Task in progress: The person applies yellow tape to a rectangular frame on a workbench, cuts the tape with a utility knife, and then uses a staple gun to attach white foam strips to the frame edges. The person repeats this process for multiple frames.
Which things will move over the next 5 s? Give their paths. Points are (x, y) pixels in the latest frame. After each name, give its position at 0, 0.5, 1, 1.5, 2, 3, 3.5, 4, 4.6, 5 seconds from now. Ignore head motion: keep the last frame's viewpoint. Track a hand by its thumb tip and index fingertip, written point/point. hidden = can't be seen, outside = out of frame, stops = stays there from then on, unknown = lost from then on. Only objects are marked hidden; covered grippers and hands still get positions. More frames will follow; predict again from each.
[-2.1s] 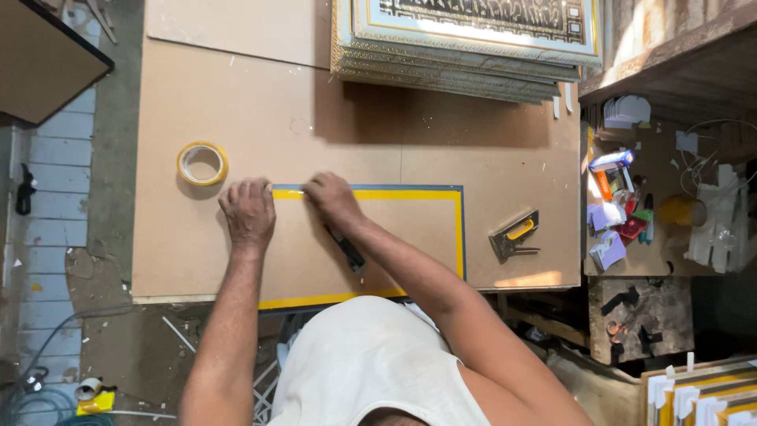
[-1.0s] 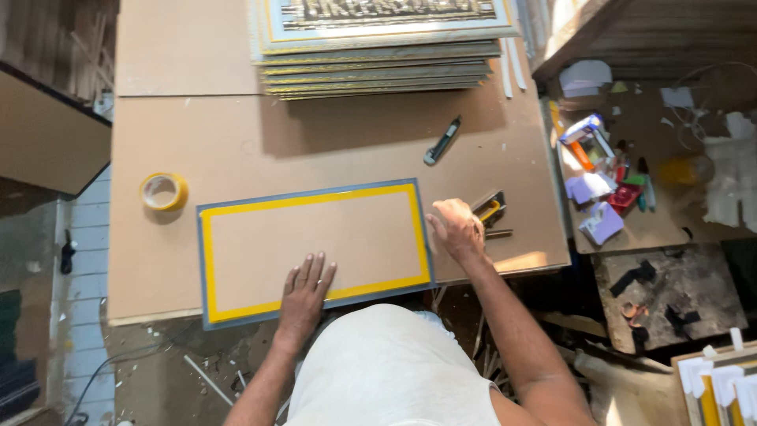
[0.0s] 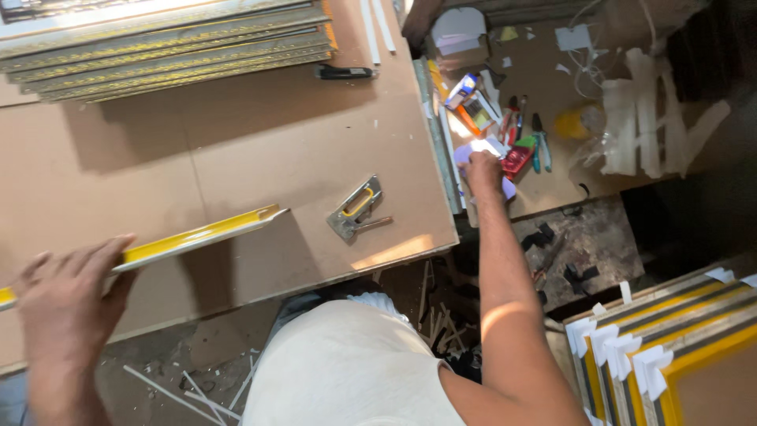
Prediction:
rectangular picture frame with yellow-taped back: (136, 263) (39, 238) (43, 227) (37, 235) (33, 267) (111, 288) (99, 277) stops
metal staple gun with yellow grip: (357, 209) (357, 209) (357, 209) (357, 209) (357, 209) (357, 209) (357, 207) (335, 232) (305, 236) (303, 232)
white paper corner protector: (483, 150) (313, 141) (226, 163) (223, 174) (207, 215) (248, 226) (243, 224) (238, 224) stops
left hand: (130, 276)/(117, 247) (210, 180)/(197, 159) (210, 167)/(191, 139) (208, 186)/(199, 166) (168, 245)/(144, 205) (246, 251)/(239, 226) (243, 243)/(234, 227) (240, 239)/(229, 224) stops
right hand: (456, 159)/(468, 157) (336, 155)/(338, 150) (257, 173)/(263, 167) (246, 177)/(253, 164) (207, 224)/(219, 203) (274, 245)/(255, 234) (316, 235)/(313, 205) (281, 242)/(304, 235) (265, 243)/(283, 233) (267, 241)/(287, 236)

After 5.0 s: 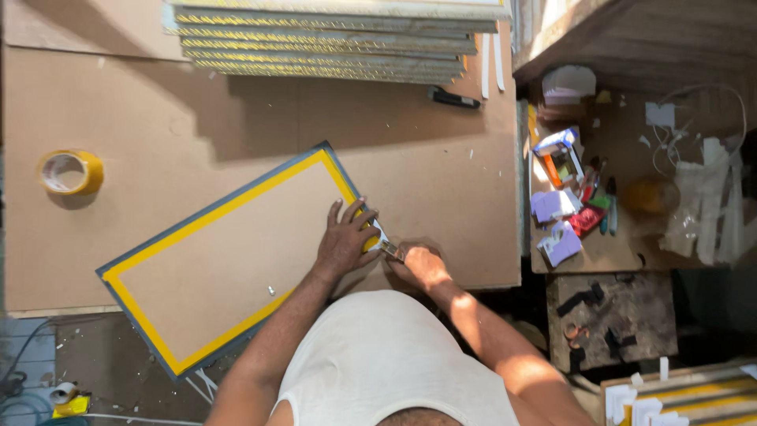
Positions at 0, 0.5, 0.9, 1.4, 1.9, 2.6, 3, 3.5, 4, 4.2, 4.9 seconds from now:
rectangular picture frame with yellow-taped back: (242, 257) (242, 257) (220, 305) (294, 299) (351, 256) (467, 279) (437, 264) (422, 304) (446, 421) outside (296, 268)
metal staple gun with yellow grip: (396, 252) (442, 232) (465, 228) stops
white paper corner protector: (378, 237) (378, 242) (390, 237) (403, 232) (450, 238) hidden hidden hidden (422, 235) (366, 208) hidden
white paper corner protector: hidden hidden hidden hidden (602, 212) (574, 184) (555, 187) (587, 235) (573, 402) (551, 407) (405, 263)
left hand: (377, 252)/(375, 235) (219, 277)/(167, 274) (130, 404)/(97, 399) (231, 308)/(204, 313) (367, 257)/(350, 249) (601, 233)/(637, 201) (562, 212)/(589, 182) (567, 268)/(585, 231) outside outside (393, 292)/(389, 262)
right hand: (387, 259)/(403, 259) (405, 253)/(425, 238) (377, 271)/(366, 250) (476, 232)/(485, 209) (582, 216)/(591, 216) (607, 197)/(626, 175) (544, 195)/(557, 169) (581, 248)/(601, 217) outside/(588, 368) (566, 413)/(565, 377) (426, 264)/(413, 263)

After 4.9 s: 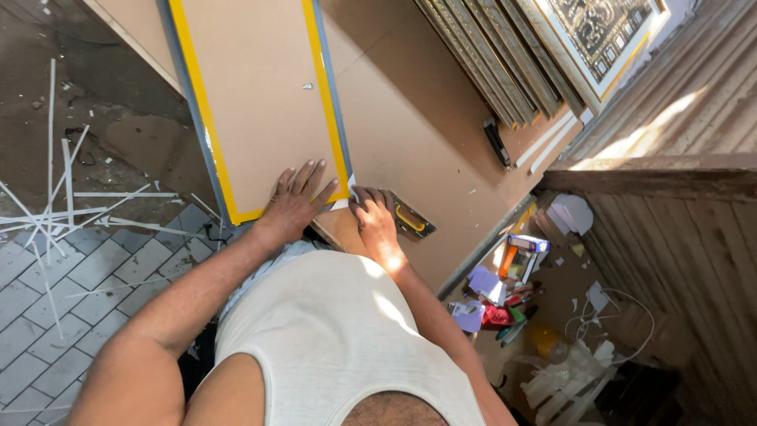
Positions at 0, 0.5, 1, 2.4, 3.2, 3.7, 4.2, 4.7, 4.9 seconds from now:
rectangular picture frame with yellow-taped back: (260, 101) (260, 106) (260, 106) (295, 106) (288, 66) (268, 43) (249, 36) (217, 45) (186, 41)
metal staple gun with yellow grip: (409, 217) (395, 218) (364, 215) (403, 211) stops
white paper corner protector: hidden hidden hidden hidden (500, 243) (413, 165) (406, 161) (383, 188) (357, 188)
left hand: (312, 211)/(335, 182) (342, 205)/(346, 189) (344, 204)/(345, 190) (318, 112)/(291, 102) (400, 185)/(415, 168) (407, 162)/(431, 142) (398, 163)/(414, 152) (369, 189)/(384, 175) (239, 108)/(279, 70)
right hand: (359, 215)/(351, 202) (382, 231)/(399, 221) (355, 218)/(365, 219) (450, 243)/(473, 239) (508, 262)/(507, 262) (404, 184)/(414, 182) (402, 180)/(418, 179) (367, 185)/(383, 186) (350, 191)/(371, 191)

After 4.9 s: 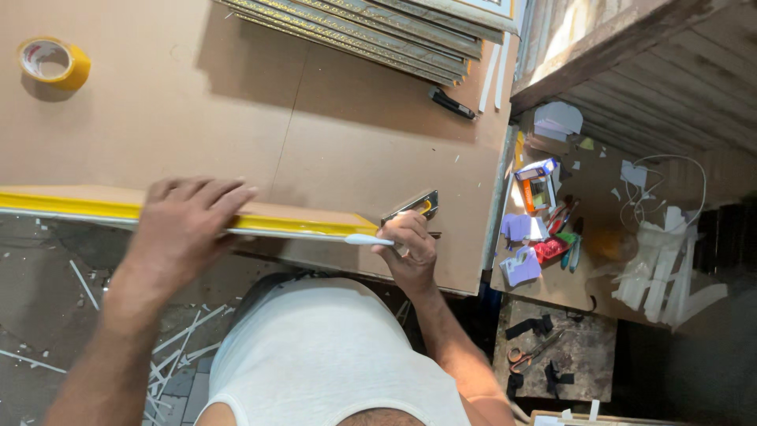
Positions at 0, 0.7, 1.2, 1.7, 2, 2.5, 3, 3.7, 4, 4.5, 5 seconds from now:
rectangular picture frame with yellow-taped back: (177, 213) (178, 213) (179, 204) (179, 204) (179, 204) (179, 204) (179, 204) (194, 307) (280, 261) (337, 197) (246, 185)
metal staple gun with yellow grip: (418, 209) (418, 209) (407, 219) (363, 233) (358, 231) (355, 231) (397, 226) (430, 225) stops
white paper corner protector: hidden (17, 192) (37, 181) (37, 181) (37, 181) (37, 181) (37, 181) hidden hidden hidden hidden
white paper corner protector: (368, 240) (325, 214) (329, 206) (333, 203) (334, 203) (337, 208) (337, 213) hidden hidden hidden outside
white paper corner protector: hidden hidden hidden hidden hidden hidden hidden hidden hidden (554, 229) (532, 166)
left hand: (245, 240)/(256, 196) (286, 260)/(296, 209) (324, 223)/(325, 204) (327, 220)/(329, 200) (328, 220)/(330, 200) (332, 226)/(332, 205) (169, 218)/(114, 205) outside/(239, 370) (323, 317)/(323, 270) (390, 216)/(361, 194) (433, 157)/(423, 113)
right hand: (364, 247)/(380, 237) (336, 223)/(329, 219) (380, 232)/(394, 204) (351, 234)/(365, 232) (339, 228)/(363, 234) (336, 226)/(359, 233) (358, 236)/(383, 221) (349, 232)/(346, 203) (460, 212)/(473, 200) (545, 225)/(546, 225) (542, 168)/(547, 170)

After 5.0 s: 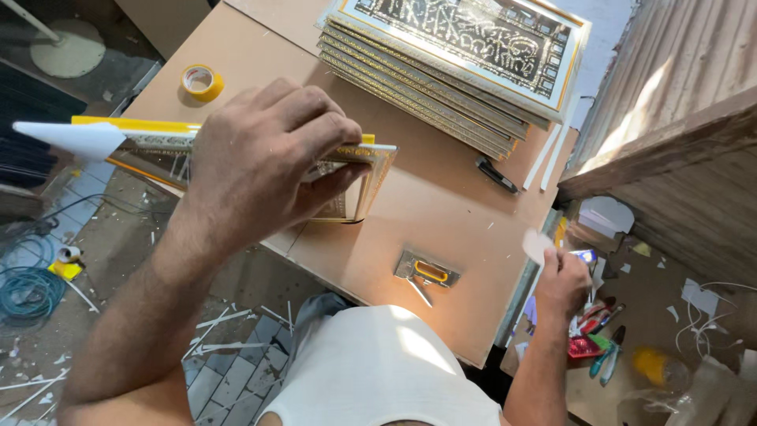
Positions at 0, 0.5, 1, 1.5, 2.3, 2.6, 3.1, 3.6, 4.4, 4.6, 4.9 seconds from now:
rectangular picture frame with yellow-taped back: (237, 166) (242, 176) (233, 169) (242, 260) (269, 202) (268, 204) (268, 204) (268, 204) (303, 144) (306, 132) (302, 117)
metal staple gun with yellow grip: (426, 271) (426, 271) (426, 271) (426, 271) (426, 271) (407, 264) (389, 270) (390, 269) (413, 267) stops
white paper corner protector: (73, 138) (80, 133) (69, 141) (45, 355) (275, 307) (273, 307) (273, 307) (273, 307) hidden hidden hidden
white paper corner protector: (538, 247) (371, 145) (375, 155) (329, 313) (362, 255) (361, 255) (363, 254) (362, 254) hidden hidden hidden
left hand: (358, 173)/(347, 137) (355, 163)/(347, 107) (350, 161)/(344, 133) (255, 325)/(271, 274) (342, 282)/(352, 244) (357, 267)/(357, 255) (358, 266)/(358, 255) (360, 271)/(359, 256) (298, 217)/(315, 209) (306, 232)/(316, 232) (307, 237)/(315, 240)
right hand: (547, 251)/(553, 255) (399, 166)/(415, 153) (383, 166)/(418, 157) (333, 337)/(358, 289) (376, 270)/(362, 259) (386, 284)/(391, 262) (382, 274)/(392, 274) (374, 276)/(385, 276) (331, 221)/(346, 207) (348, 190)/(356, 173) (342, 162)/(361, 158)

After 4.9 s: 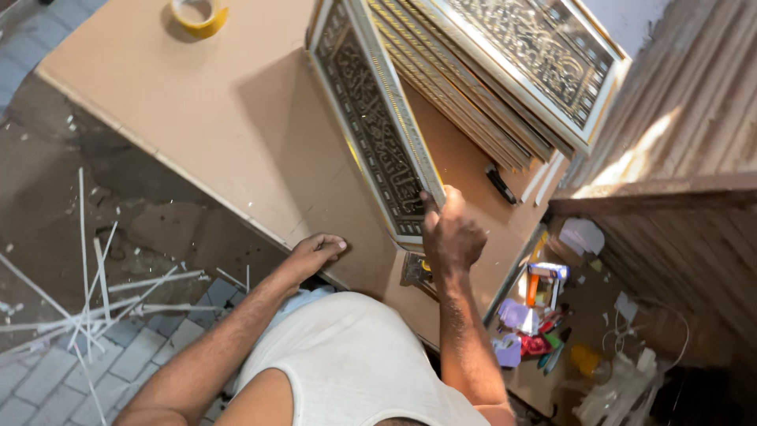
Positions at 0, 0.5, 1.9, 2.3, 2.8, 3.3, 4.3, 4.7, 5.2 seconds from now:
rectangular picture frame with yellow-taped back: (373, 124) (389, 171) outside outside outside outside hidden hidden hidden
yellow tape roll: (199, 14) hidden hidden hidden hidden hidden (215, 22) (232, 37) (397, 193)
metal staple gun with yellow grip: (418, 271) (418, 271) (418, 271) (418, 271) (418, 271) (418, 271) (418, 271) (444, 250) (495, 224)
left hand: (343, 246)/(344, 246) (373, 256)/(378, 240) outside outside outside outside (253, 37)/outside (262, 39)/(252, 8) (413, 205)/(420, 171)
right hand: (424, 194)/(441, 191) (484, 325)/(503, 324) outside outside outside outside (438, 273)/(443, 286) (428, 209)/(434, 223) (424, 192)/(438, 174)

